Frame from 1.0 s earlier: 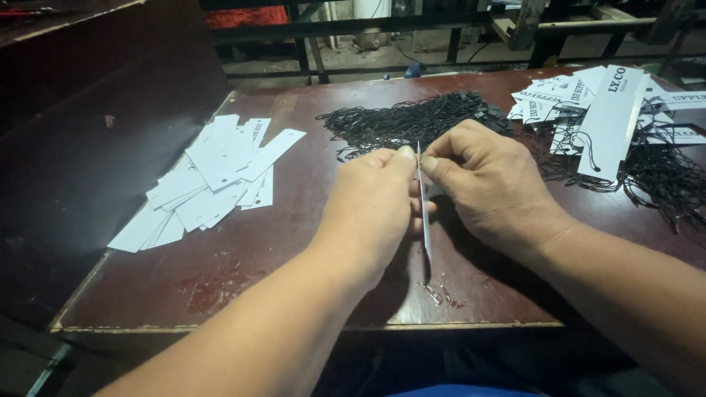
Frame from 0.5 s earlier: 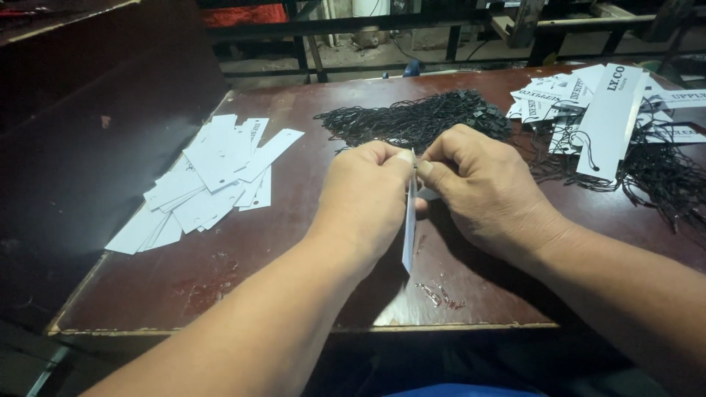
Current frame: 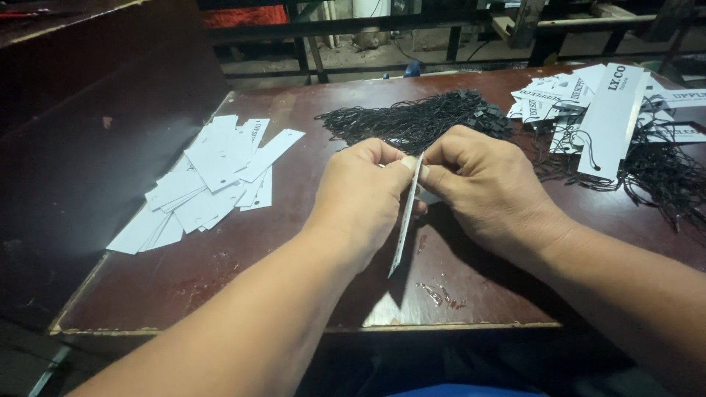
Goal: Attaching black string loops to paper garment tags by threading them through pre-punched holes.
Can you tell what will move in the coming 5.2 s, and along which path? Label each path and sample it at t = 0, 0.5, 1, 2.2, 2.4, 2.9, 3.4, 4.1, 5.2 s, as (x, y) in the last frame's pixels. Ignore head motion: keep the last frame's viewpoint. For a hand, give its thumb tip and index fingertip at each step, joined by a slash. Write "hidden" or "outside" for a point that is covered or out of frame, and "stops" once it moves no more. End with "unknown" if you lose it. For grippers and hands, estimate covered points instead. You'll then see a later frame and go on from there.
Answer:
white printed garment tag: (407, 215) (428, 202) (406, 195) (404, 190) (399, 189) (419, 168) (422, 160) (427, 146) hidden
black string loop: hidden hidden hidden hidden hidden (366, 109) (422, 183) (378, 179) hidden
left hand: (410, 163)/(411, 174) (384, 170)/(397, 180) (380, 208)/(386, 207) (356, 139)/(375, 133) (376, 112)/(383, 114) (350, 84)/(363, 100) (393, 121)/(386, 143) (303, 130)/(295, 145) (379, 208)/(379, 206)
right hand: (421, 169)/(421, 182) (397, 209)/(405, 178) (400, 200)/(401, 186) (429, 174)/(411, 155) (396, 196)/(384, 189) (406, 184)/(412, 172) (417, 180)/(430, 170) (455, 167)/(439, 156) (602, 251)/(575, 205)

